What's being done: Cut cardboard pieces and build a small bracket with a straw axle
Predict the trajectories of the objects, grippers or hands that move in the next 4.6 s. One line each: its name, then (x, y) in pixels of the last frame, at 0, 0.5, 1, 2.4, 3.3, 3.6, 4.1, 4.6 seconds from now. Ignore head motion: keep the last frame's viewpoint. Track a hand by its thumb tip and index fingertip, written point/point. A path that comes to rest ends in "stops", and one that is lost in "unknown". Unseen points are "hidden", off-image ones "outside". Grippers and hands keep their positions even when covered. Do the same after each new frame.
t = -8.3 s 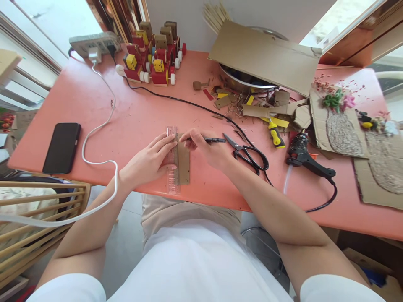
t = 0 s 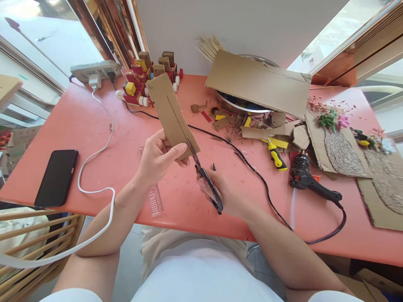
small brown cardboard strip: (172, 117) (177, 121) (178, 126) (180, 135) (186, 143) (185, 141) (185, 147) (184, 148)
left hand: (194, 146)/(180, 143) (198, 151)/(185, 149) (194, 140)/(180, 151) (190, 136)/(176, 155) (202, 144)/(183, 164) (199, 143)/(183, 165) (194, 138)/(177, 156) (195, 139)/(177, 158)
right hand: (193, 177)/(203, 188) (190, 173)/(208, 187) (189, 177)/(206, 190) (193, 177)/(204, 191) (201, 177)/(206, 194) (199, 178)/(208, 194) (198, 178)/(202, 195) (193, 179)/(201, 198)

